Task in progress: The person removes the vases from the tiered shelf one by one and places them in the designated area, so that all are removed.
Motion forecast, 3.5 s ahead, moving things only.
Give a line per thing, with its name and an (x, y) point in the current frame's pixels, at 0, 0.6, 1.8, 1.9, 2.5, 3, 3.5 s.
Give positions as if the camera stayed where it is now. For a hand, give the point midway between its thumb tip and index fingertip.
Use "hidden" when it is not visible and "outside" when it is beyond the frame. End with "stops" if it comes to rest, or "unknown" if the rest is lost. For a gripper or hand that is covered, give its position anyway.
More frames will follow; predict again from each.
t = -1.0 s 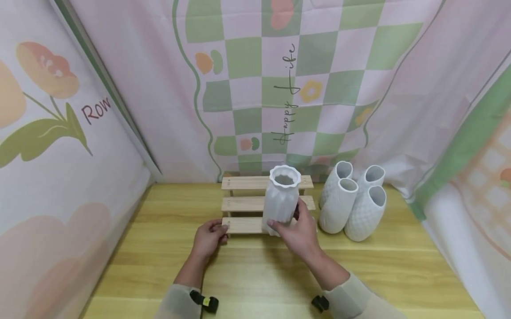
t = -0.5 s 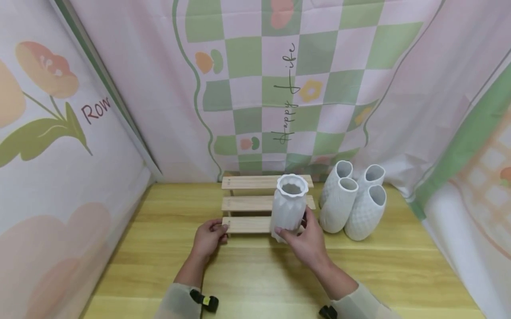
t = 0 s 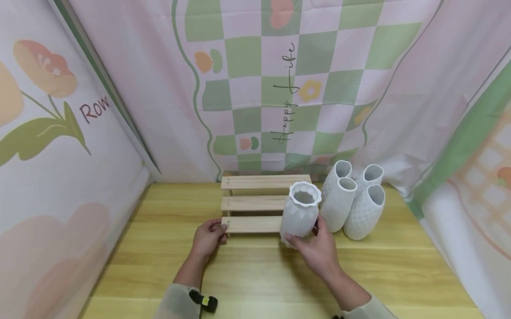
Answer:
white ribbed vase with scalloped rim: (299, 215) (311, 220) (340, 231) (343, 231) (352, 232) stops
right hand: (309, 223) (320, 228) (348, 238) (349, 238) (360, 240) stops

